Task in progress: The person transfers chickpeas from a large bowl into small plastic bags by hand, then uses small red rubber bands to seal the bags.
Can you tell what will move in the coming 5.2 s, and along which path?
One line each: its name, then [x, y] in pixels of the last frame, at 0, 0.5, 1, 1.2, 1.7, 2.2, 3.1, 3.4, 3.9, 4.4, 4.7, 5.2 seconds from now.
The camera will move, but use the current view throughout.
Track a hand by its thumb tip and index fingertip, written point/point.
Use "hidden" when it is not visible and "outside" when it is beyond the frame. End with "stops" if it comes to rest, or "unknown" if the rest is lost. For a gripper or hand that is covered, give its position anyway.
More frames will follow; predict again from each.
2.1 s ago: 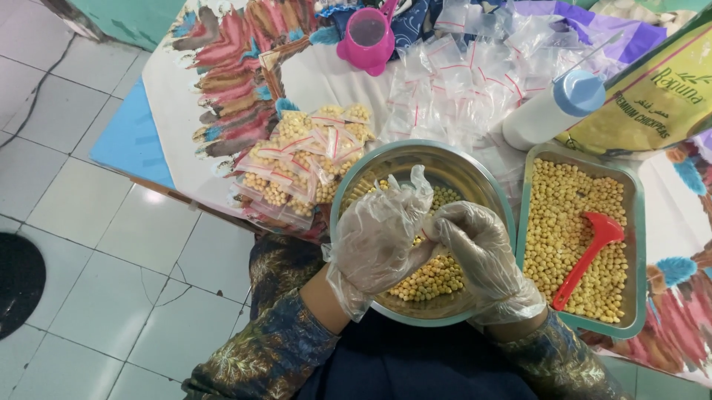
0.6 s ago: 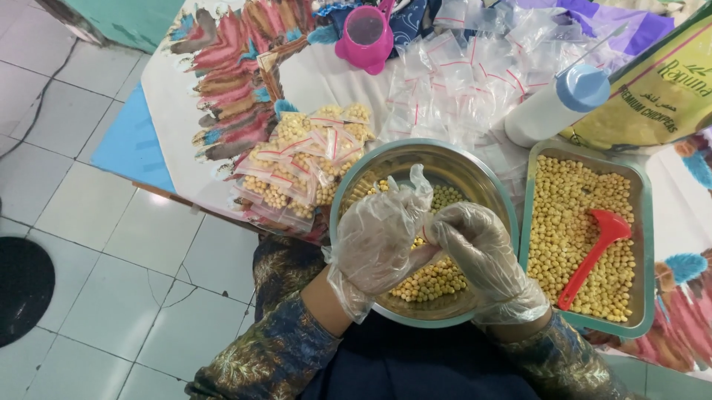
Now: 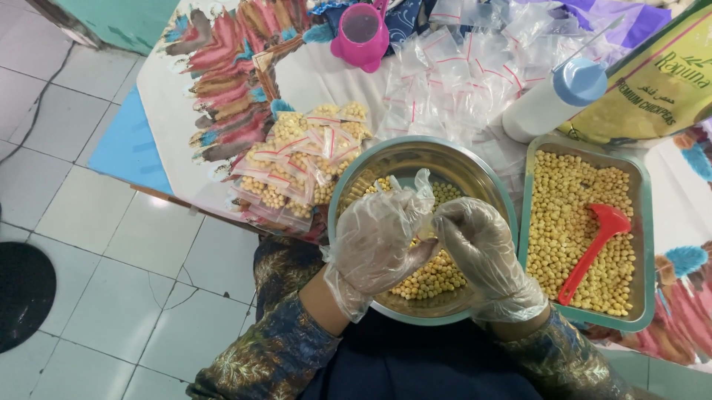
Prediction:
left hand: [444, 238]/[414, 193] [438, 231]/[420, 200] [435, 230]/[439, 195] [441, 231]/[441, 187] [439, 230]/[440, 193] [438, 237]/[442, 197] [442, 239]/[430, 201] [438, 234]/[438, 204] [440, 235]/[428, 199] [444, 236]/[426, 211] stops
right hand: [439, 219]/[436, 222] [437, 222]/[435, 225] [435, 224]/[440, 224] [432, 223]/[437, 225] [440, 223]/[446, 227] [440, 224]/[448, 228] [440, 223]/[445, 229] [442, 222]/[447, 228] [441, 223]/[449, 231] [441, 223]/[447, 226] stops

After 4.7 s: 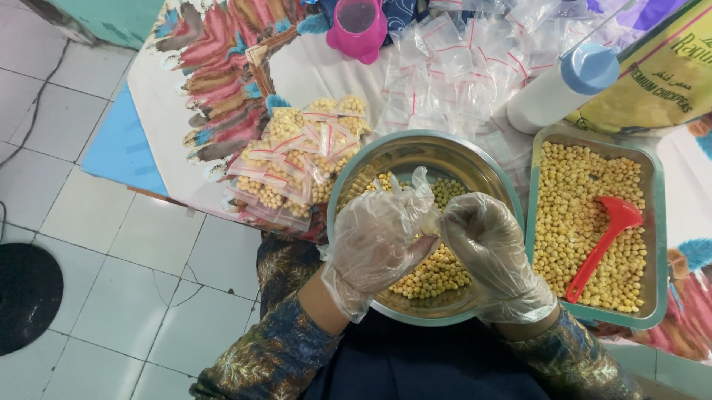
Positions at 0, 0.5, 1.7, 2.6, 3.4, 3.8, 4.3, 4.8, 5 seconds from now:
left hand: [448, 232]/[422, 215] [446, 230]/[425, 213] [452, 225]/[427, 202] [450, 225]/[426, 202] [439, 232]/[428, 210] [439, 231]/[427, 208] [438, 232]/[426, 219] [441, 230]/[423, 213] [443, 229]/[423, 211]

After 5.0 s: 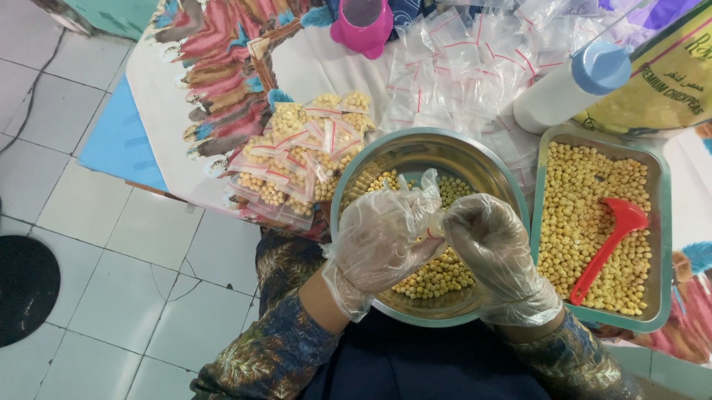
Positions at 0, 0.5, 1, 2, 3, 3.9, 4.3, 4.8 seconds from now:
small clear zip bag with red seal line: [434, 224] [433, 224] [434, 224] [433, 222] [436, 230] [436, 237] [422, 240] [389, 233]
left hand: [449, 230]/[429, 211] [451, 230]/[429, 208] [452, 233]/[428, 200] [457, 232]/[424, 190] [474, 250]/[432, 197] [452, 256]/[452, 221] [436, 259]/[431, 227] [411, 252]/[392, 216]
right hand: [447, 220]/[452, 224] [446, 221]/[451, 223] [448, 220]/[454, 223] [450, 222]/[456, 221] [441, 219]/[444, 220] [435, 228]/[444, 238] [466, 257]/[462, 248] [419, 318]/[417, 305]

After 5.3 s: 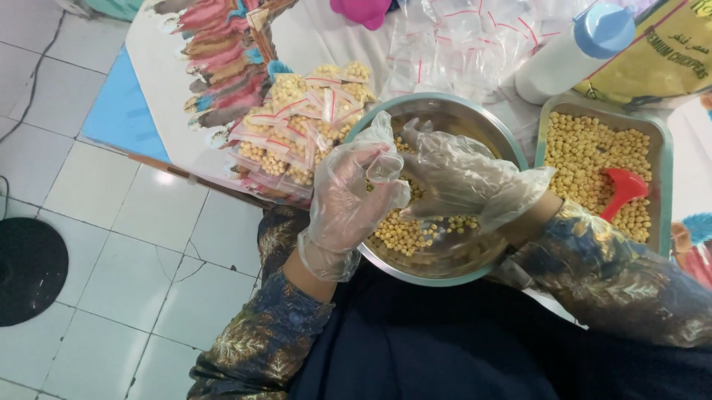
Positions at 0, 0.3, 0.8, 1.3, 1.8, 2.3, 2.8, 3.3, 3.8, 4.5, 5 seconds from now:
small clear zip bag with red seal line: [384, 170] [388, 164] [387, 164] [389, 168] [390, 167] [388, 167] [392, 168] [393, 170] [389, 171] [422, 176] [430, 181]
left hand: [404, 186]/[389, 159] [407, 171]/[386, 138] [405, 176]/[388, 146] [414, 175]/[392, 139] [405, 182]/[393, 148] [409, 177]/[390, 144] [409, 183]/[393, 149] [414, 189]/[395, 149] [409, 186]/[390, 147] [437, 192]/[429, 158] [449, 198]/[440, 161]
right hand: [405, 217]/[381, 156] [389, 220]/[383, 161] [403, 205]/[384, 161] [409, 237]/[391, 222] [475, 250]/[467, 244] [437, 163]/[426, 143] [419, 166]/[427, 149] [401, 170]/[409, 167] [406, 246]/[405, 236] [454, 238]/[456, 227] [430, 196]/[422, 211]

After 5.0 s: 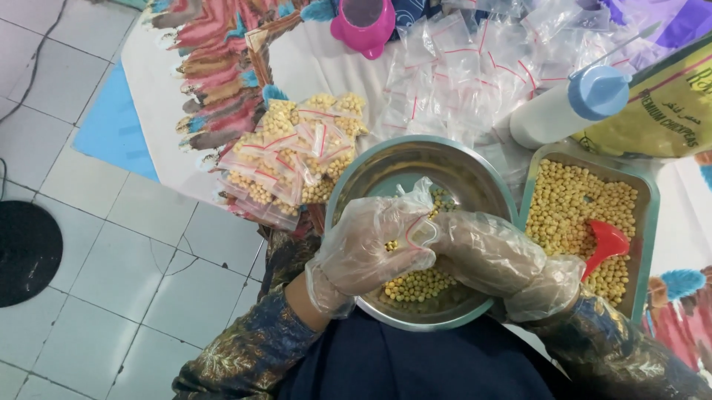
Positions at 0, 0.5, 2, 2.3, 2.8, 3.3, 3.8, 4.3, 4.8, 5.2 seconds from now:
left hand: [438, 251]/[432, 212] [432, 251]/[427, 212] [424, 253]/[419, 217] [419, 247]/[415, 205] [429, 241]/[421, 201] [429, 251]/[422, 212] [424, 247]/[422, 210] [421, 254]/[421, 219] [423, 255]/[421, 221] [421, 248]/[418, 205]
right hand: [421, 237]/[412, 248] [461, 251]/[452, 231] [445, 245]/[433, 230] [453, 222]/[450, 205] [429, 234]/[421, 218] [430, 258]/[436, 261] [468, 250]/[454, 228] [457, 245]/[431, 230] [456, 247]/[431, 233] [464, 239]/[454, 217]

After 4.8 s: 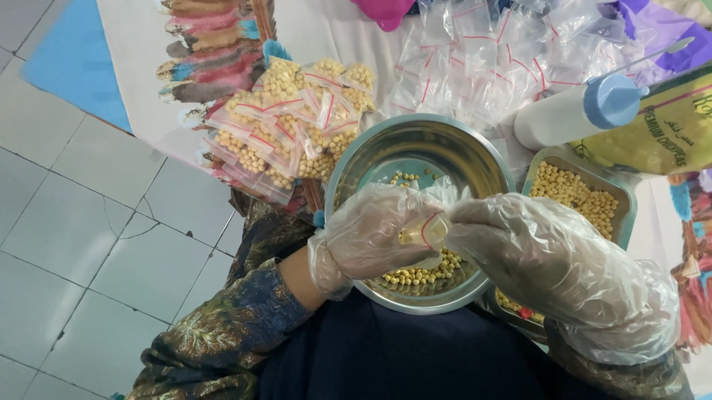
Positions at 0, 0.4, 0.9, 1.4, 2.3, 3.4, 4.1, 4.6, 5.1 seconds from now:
small clear zip bag with red seal line: [426, 231] [432, 222] [432, 225] [431, 226] [421, 229] [424, 213] [424, 220] [427, 222] [421, 222]
left hand: [439, 253]/[440, 217] [437, 246]/[439, 201] [448, 248]/[441, 210] [444, 244]/[436, 206] [434, 249]/[435, 217] [448, 228]/[431, 196] [444, 234]/[431, 200] [438, 242]/[440, 207] [433, 242]/[438, 208]
right hand: [475, 249]/[452, 231] [472, 241]/[466, 217] [426, 275]/[428, 226] [442, 267]/[425, 249] [462, 243]/[446, 210] [426, 231]/[431, 198] [444, 269]/[437, 259] [464, 239]/[463, 221] [455, 241]/[447, 224]

